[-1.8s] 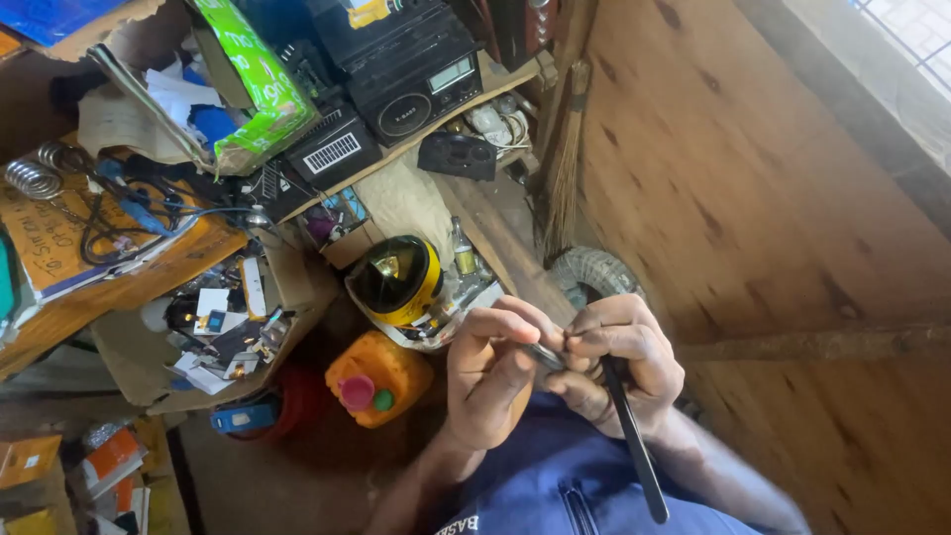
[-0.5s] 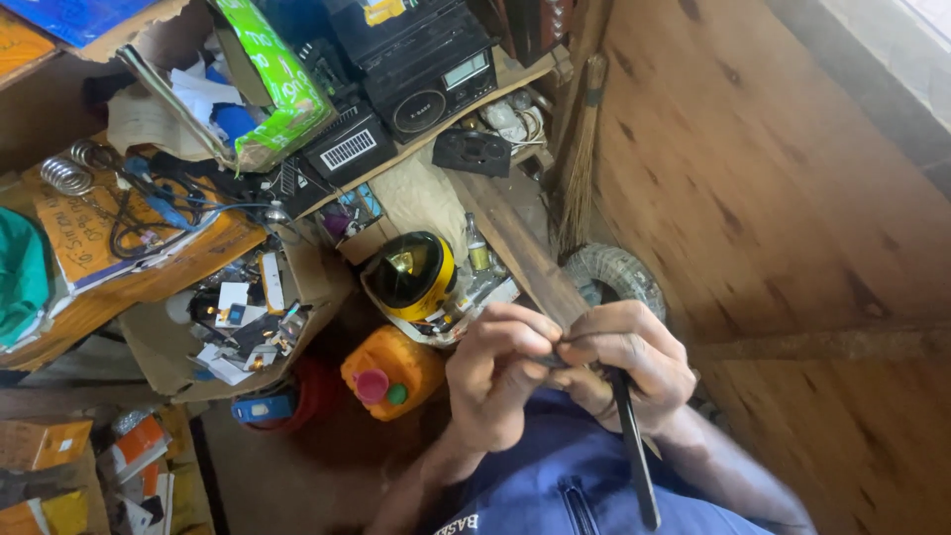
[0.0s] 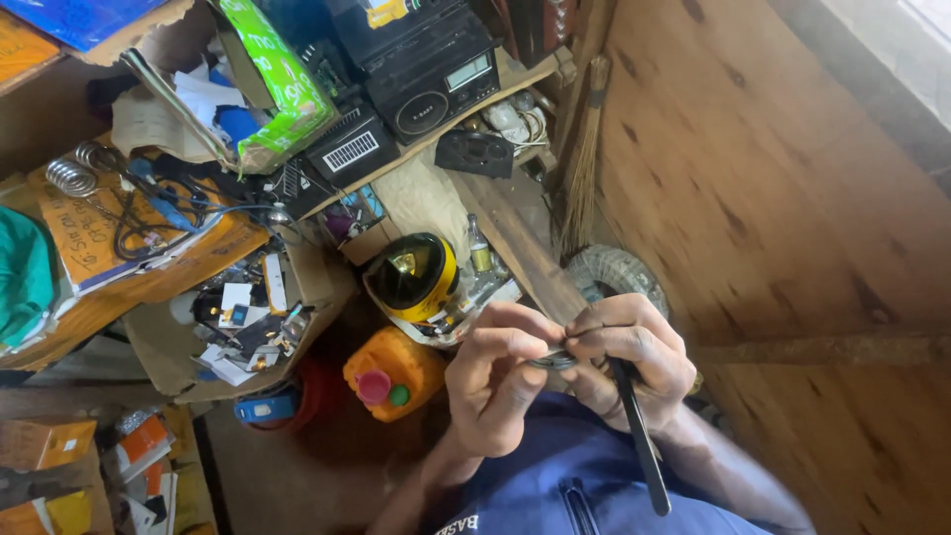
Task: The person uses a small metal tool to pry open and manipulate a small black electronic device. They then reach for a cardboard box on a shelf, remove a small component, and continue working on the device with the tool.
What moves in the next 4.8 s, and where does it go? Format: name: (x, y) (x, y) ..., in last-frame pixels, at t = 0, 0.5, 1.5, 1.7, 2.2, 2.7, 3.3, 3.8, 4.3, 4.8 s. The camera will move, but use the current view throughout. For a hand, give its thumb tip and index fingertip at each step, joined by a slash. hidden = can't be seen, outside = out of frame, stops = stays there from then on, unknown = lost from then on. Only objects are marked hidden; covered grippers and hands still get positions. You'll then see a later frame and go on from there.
small round black electronic device: (553, 360) (553, 372) (539, 350) (536, 349) (543, 349) (547, 358) (557, 374) (539, 358) (542, 354) (539, 349)
dark metal tweezers: (639, 435) (638, 451) (625, 434) (622, 436) (622, 428) (630, 437) (633, 452) (622, 431) (623, 433) (618, 427)
left hand: (532, 369)/(538, 352) (550, 374)/(552, 359) (511, 352)/(528, 336) (515, 354)/(528, 336) (523, 360)/(527, 343) (523, 367)/(533, 349) (553, 378)/(552, 362) (518, 362)/(525, 345) (528, 357)/(536, 344) (517, 354)/(527, 338)
right hand: (564, 371)/(577, 345) (565, 378)/(575, 354) (549, 374)/(564, 340) (550, 371)/(561, 342) (553, 364)/(569, 333) (556, 372)/(569, 345) (569, 380)/(570, 355) (548, 371)/(562, 340) stops

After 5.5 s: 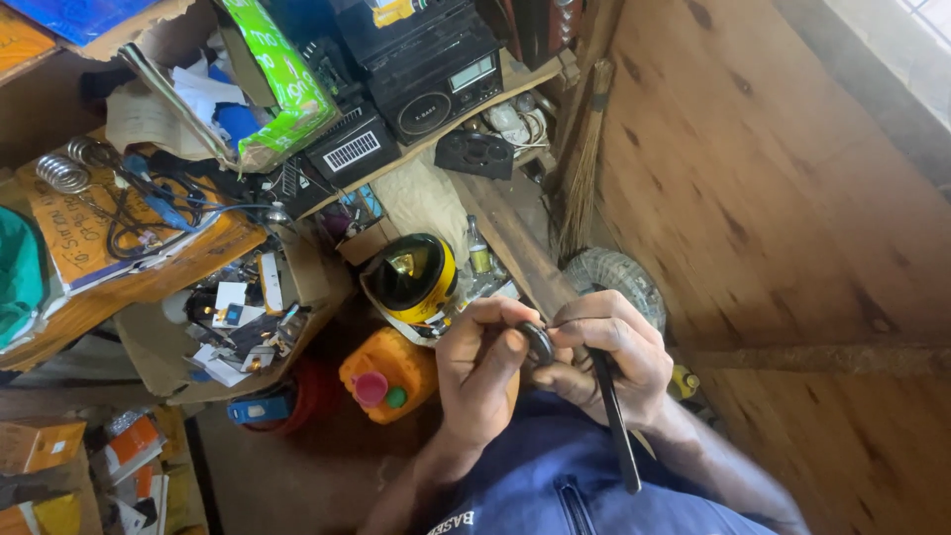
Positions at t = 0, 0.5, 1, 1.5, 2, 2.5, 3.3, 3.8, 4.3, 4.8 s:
small round black electronic device: (536, 342) (542, 341) (532, 356) (549, 363) (554, 378) (517, 372) (409, 351) (361, 375) (362, 366) (350, 330)
dark metal tweezers: (615, 419) (621, 416) (602, 419) (617, 432) (630, 447) (583, 433) (475, 377) (420, 376) (427, 379) (406, 332)
left hand: (516, 337)/(527, 322) (520, 348)/(526, 333) (516, 365)/(522, 352) (535, 373)/(537, 354) (544, 387)/(540, 385) (505, 378)/(511, 378) (390, 379)/(404, 337) (341, 381)/(362, 351) (349, 382)/(363, 358) (339, 338)/(342, 334)
right hand: (542, 379)/(557, 335) (558, 356)/(559, 330) (544, 375)/(547, 346) (559, 385)/(566, 370) (564, 400)/(570, 380) (522, 396)/(547, 392) (409, 350)/(418, 363) (364, 371)/(385, 380) (367, 374)/(402, 377) (354, 338)/(393, 340)

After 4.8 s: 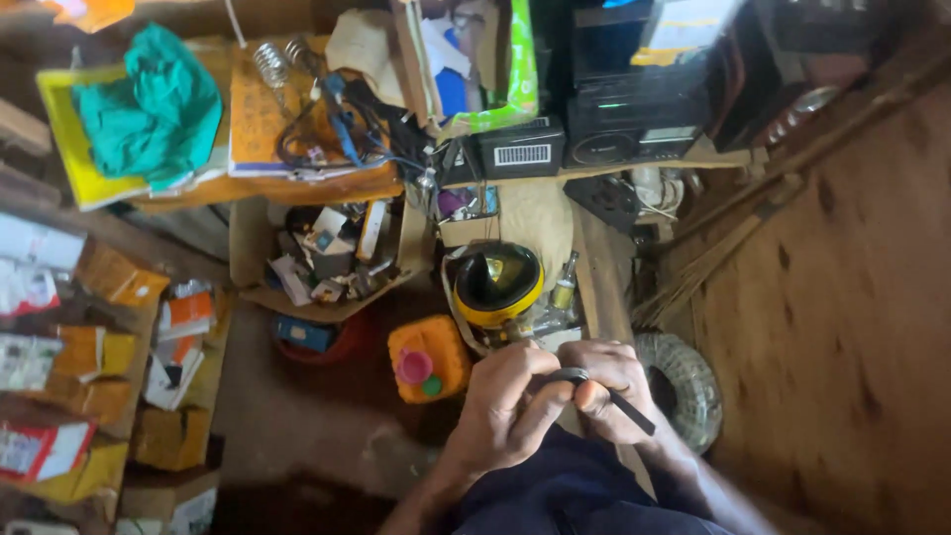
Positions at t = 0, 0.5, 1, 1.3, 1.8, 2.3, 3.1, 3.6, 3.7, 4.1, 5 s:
small round black electronic device: (566, 376) (561, 363) (469, 363) (326, 352) (104, 327) (90, 317) (189, 286) (118, 244) (105, 234) hidden hidden
dark metal tweezers: (623, 406) (613, 364) (519, 364) (387, 349) (269, 343) (163, 337) (233, 325) (300, 291) (219, 271) (124, 304) (263, 194)
left hand: (567, 385)/(558, 377) (563, 367)/(548, 377) (461, 371)/(455, 377) (296, 366)/(296, 359) (58, 334)/(64, 348) (36, 321)/(67, 325) (147, 286)/(167, 291) (115, 250)/(109, 256) (117, 243)/(109, 240) (97, 257)/(131, 246) outside
right hand: (585, 394)/(582, 395) (581, 367)/(557, 369) (488, 373)/(479, 372) (352, 362)/(357, 357) (124, 343)/(146, 330) (131, 330)/(146, 325) (194, 305)/(219, 318) (279, 265)/(287, 265) (173, 259)/(208, 253) (79, 265)/(118, 279) (258, 231)/(266, 229)

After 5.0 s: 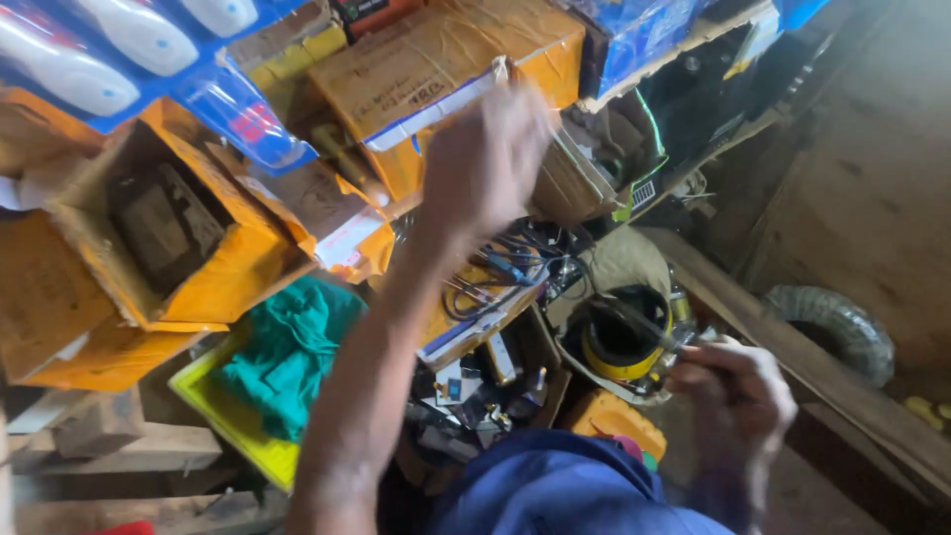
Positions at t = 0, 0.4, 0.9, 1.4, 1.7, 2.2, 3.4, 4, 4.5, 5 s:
dark metal tweezers: (646, 328) (590, 270) (490, 169) (492, 155) (495, 163) (529, 193) (510, 167) (495, 160) (518, 169) (491, 148)
left hand: (546, 117)/(539, 130) (445, 57)/(435, 79) (454, 70)/(449, 85) (455, 77)/(453, 82) (452, 76)/(451, 84) (452, 70)/(451, 77) (453, 71)/(451, 79) (460, 79)/(453, 86) (458, 72)/(454, 82) (461, 79)/(457, 87)
right hand: (678, 364)/(692, 356) (625, 282)/(612, 266) (510, 195)/(501, 182) (510, 184)/(496, 173) (509, 189)/(496, 182) (538, 223)/(536, 214) (520, 190)/(514, 179) (501, 175)/(500, 174) (530, 185)/(527, 179) (508, 165)/(502, 157)

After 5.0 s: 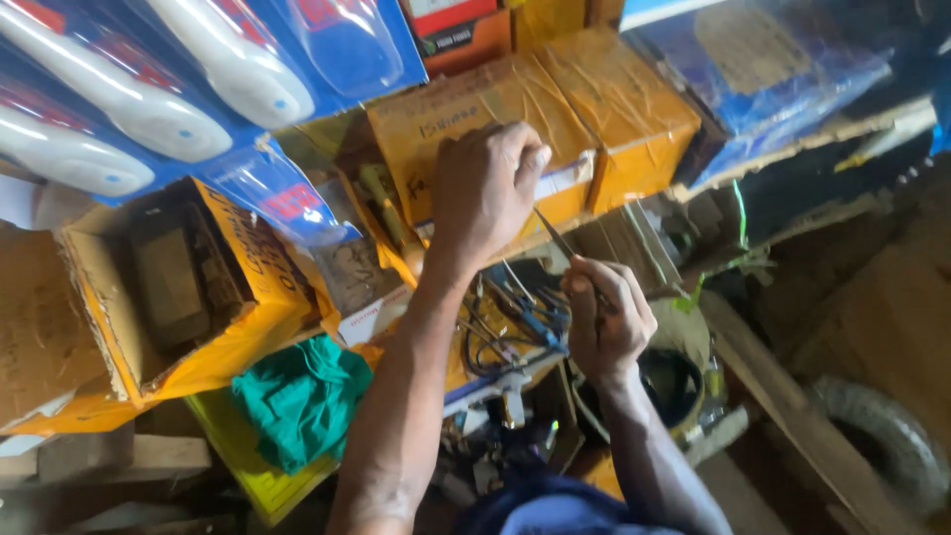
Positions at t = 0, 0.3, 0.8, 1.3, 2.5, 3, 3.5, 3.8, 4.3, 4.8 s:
small round black electronic device: hidden hidden hidden hidden hidden hidden hidden (638, 376) (619, 379) (624, 389)
dark metal tweezers: (565, 250) (592, 286) (577, 238) (617, 296) (647, 307) hidden hidden hidden hidden hidden
left hand: (544, 157)/(537, 162) (543, 161)/(537, 163) (546, 147)/(533, 163) (538, 151)/(534, 157) (537, 146)/(530, 163) (527, 159)/(523, 168) (527, 240)/(528, 236) (662, 412)/(643, 310) (628, 405)/(608, 316) (608, 387)/(606, 369)
right hand: (581, 275)/(575, 261) (615, 313)/(605, 298) (604, 265)/(583, 259) (641, 304)/(623, 292) (693, 336)/(663, 313) (758, 383)/(690, 350) (755, 402)/(690, 362) (630, 389)/(640, 352) (608, 403)/(625, 347) (650, 414)/(647, 369)

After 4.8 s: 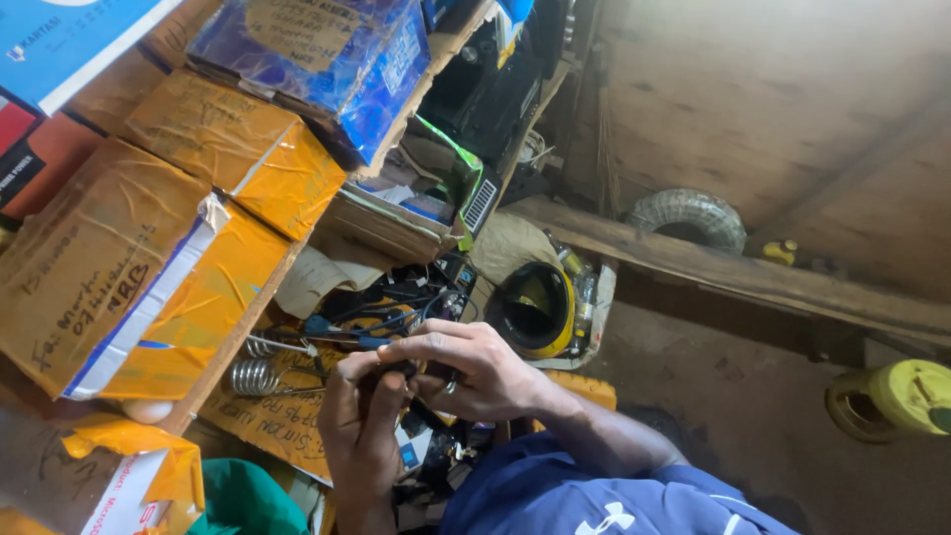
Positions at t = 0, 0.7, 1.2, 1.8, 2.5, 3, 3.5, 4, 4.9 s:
small round black electronic device: (395, 373) (432, 513) outside outside outside outside outside outside outside
dark metal tweezers: hidden hidden hidden hidden hidden hidden (601, 511) outside outside
left hand: (393, 377)/(390, 360) (420, 519)/(425, 513) outside outside outside outside outside outside/(554, 513) outside/(524, 512)
right hand: (409, 384)/(384, 350) outside/(466, 520) outside outside outside outside (619, 466)/(555, 520) outside outside

